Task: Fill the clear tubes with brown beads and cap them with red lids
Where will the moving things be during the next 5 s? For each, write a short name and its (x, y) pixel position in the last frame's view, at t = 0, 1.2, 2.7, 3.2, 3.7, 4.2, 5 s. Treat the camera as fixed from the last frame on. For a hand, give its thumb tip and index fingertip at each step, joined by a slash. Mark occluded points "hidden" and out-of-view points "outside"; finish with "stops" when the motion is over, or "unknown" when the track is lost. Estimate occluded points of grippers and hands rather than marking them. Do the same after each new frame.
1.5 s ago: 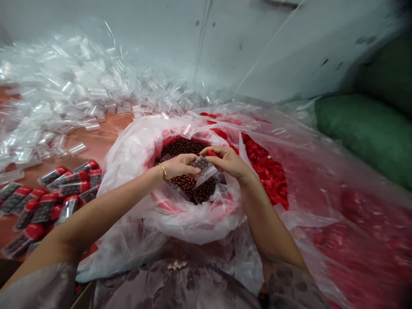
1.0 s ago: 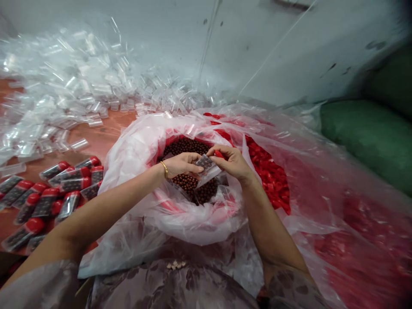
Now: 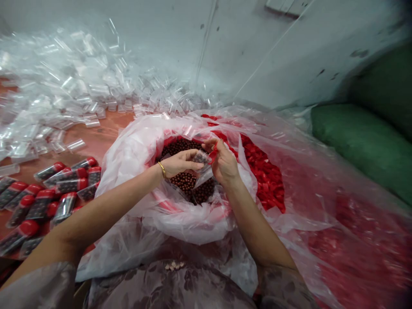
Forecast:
clear plastic tube: (202, 159) (202, 159) (196, 177) hidden hidden hidden hidden
red lid: (213, 154) (212, 154) (203, 175) hidden hidden hidden hidden
clear plastic tube: hidden hidden (170, 162) (170, 162) (170, 162) (173, 161) (187, 157)
red lid: hidden hidden hidden hidden hidden (234, 168) (217, 167)
left hand: (208, 167)/(205, 161) (210, 167)/(204, 161) (198, 182)/(196, 178) unknown
right hand: (218, 138)/(210, 143) (212, 163)/(204, 157) (205, 149)/(191, 138) (275, 172)/(272, 168) (264, 184)/(266, 183) (226, 171)/(226, 169) (213, 172)/(210, 170)

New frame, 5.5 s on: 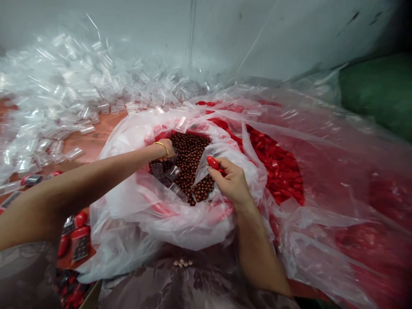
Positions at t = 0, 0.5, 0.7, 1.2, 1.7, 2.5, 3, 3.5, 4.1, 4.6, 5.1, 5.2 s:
clear plastic tube: (171, 158) (198, 142) (193, 142) (191, 157) (191, 156) (188, 156) (185, 163) (192, 170) (174, 162) hidden hidden hidden
red lid: (213, 162) (224, 155) (228, 156) (223, 156) (203, 145) (197, 151) (192, 159) (200, 169) (181, 157) hidden hidden hidden
red lid: hidden hidden hidden hidden hidden hidden hidden hidden hidden hidden (258, 164) (236, 162)
left hand: (175, 156)/(172, 159) (198, 148)/(195, 143) (198, 150)/(194, 142) (195, 168)/(200, 157) (198, 166)/(199, 156) (200, 165)/(196, 159) (198, 174)/(193, 167) (194, 179)/(193, 176) (178, 166)/(174, 164) unknown
right hand: (209, 168)/(206, 167) (221, 161)/(215, 160) (223, 161)/(217, 158) (231, 154)/(233, 157) (208, 153)/(209, 139) (201, 161)/(194, 145) (201, 172)/(191, 158) (207, 133)/(186, 132) (250, 141)/(234, 132) (272, 183)/(272, 180) (250, 166)/(241, 158) (235, 165)/(228, 158)

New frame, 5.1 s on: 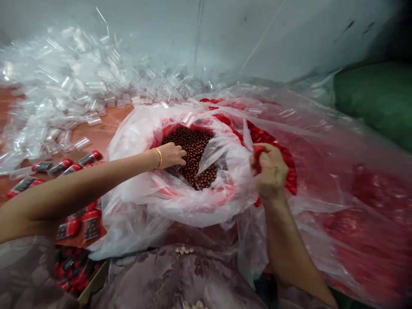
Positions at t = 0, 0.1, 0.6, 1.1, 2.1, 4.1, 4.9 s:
clear plastic tube: (177, 163) (178, 163) (190, 154) (200, 143) (198, 155) hidden hidden
red lid: (259, 153) (239, 151) (225, 150) (221, 146) (204, 151) hidden hidden
clear plastic tube: hidden hidden hidden hidden hidden (169, 160) (192, 149)
red lid: hidden hidden hidden hidden hidden (285, 154) (229, 144)
left hand: (178, 161)/(182, 165) (178, 162)/(181, 165) (194, 156)/(191, 155) (204, 151)/(203, 142) (205, 160)/(196, 158) (167, 160)/(167, 159) (201, 156)/(197, 152)
right hand: (252, 154)/(243, 148) (239, 153)/(231, 148) (228, 150)/(219, 146) (223, 151)/(218, 143) (208, 160)/(200, 145) (279, 157)/(270, 153) (229, 153)/(225, 147)

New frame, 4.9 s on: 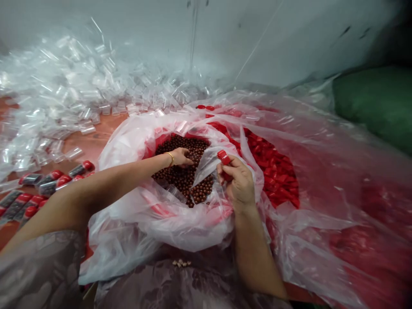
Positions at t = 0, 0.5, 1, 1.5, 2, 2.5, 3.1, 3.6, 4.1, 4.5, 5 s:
clear plastic tube: (187, 159) (195, 158) (191, 153) (191, 161) (189, 156) (187, 162) (191, 182) hidden hidden hidden hidden
red lid: (223, 157) (222, 158) (215, 155) (200, 153) (197, 152) (194, 159) (198, 183) hidden hidden hidden hidden
red lid: hidden hidden hidden hidden hidden hidden hidden hidden hidden (235, 155) (212, 158)
left hand: (197, 166)/(192, 161) (196, 164)/(196, 154) (195, 163)/(195, 151) (200, 175)/(200, 163) (198, 168)/(192, 164) (199, 175)/(194, 169) (192, 188)/(190, 183) unknown
right hand: (223, 167)/(220, 160) (221, 167)/(217, 158) (217, 160)/(212, 153) (203, 157)/(199, 150) (206, 159)/(196, 147) (203, 170)/(190, 155) (192, 145)/(182, 138) (269, 154)/(260, 149) (274, 178)/(275, 177) (235, 164)/(234, 157) (215, 166)/(211, 162)

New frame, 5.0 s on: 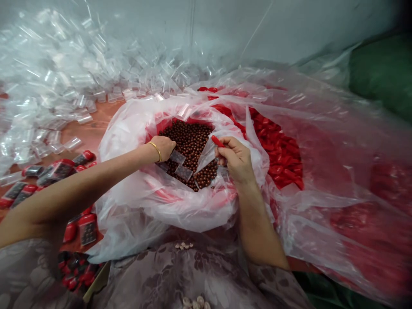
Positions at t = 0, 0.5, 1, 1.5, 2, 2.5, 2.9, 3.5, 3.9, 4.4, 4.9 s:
clear plastic tube: (177, 157) (181, 158) (183, 151) (182, 152) (198, 135) (189, 134) (174, 119) (186, 130) stops
red lid: (217, 142) (216, 141) (218, 142) (220, 141) (224, 139) (216, 145) (183, 159) (197, 107) (203, 110) (209, 110) (207, 119)
left hand: (170, 151)/(172, 149) (187, 154)/(171, 156) (191, 150)/(179, 154) (188, 153)/(184, 154) (205, 142)/(200, 133) (196, 141)/(194, 132) (186, 123)/(179, 116) (193, 142)/(191, 131) (193, 140)/(193, 129) stops
right hand: (219, 149)/(216, 146) (219, 150)/(215, 146) (219, 150)/(216, 146) (221, 149)/(217, 145) (224, 146)/(219, 142) (211, 146)/(213, 149) (184, 159)/(184, 158) (185, 109)/(187, 108) (188, 112)/(188, 115) (194, 111)/(195, 116) (204, 122)/(207, 123)

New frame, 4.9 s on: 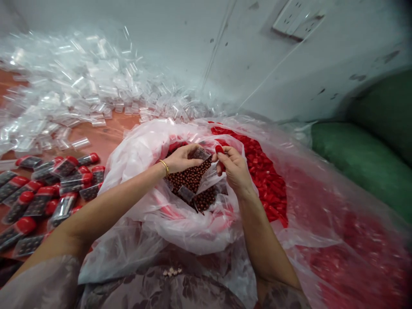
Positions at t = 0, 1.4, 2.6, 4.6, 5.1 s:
clear plastic tube: (201, 154) (198, 153) (196, 163) hidden hidden
red lid: (220, 150) (209, 164) (203, 160) hidden hidden
clear plastic tube: (185, 194) (185, 194) (185, 194) (189, 193) (186, 180)
left hand: (206, 164)/(206, 155) (206, 158)/(202, 155) (206, 171)/(201, 167) (184, 193)/(187, 191) (182, 180)/(184, 180)
right hand: (217, 153)/(218, 153) (213, 163)/(207, 162) (205, 165)/(202, 157) unknown

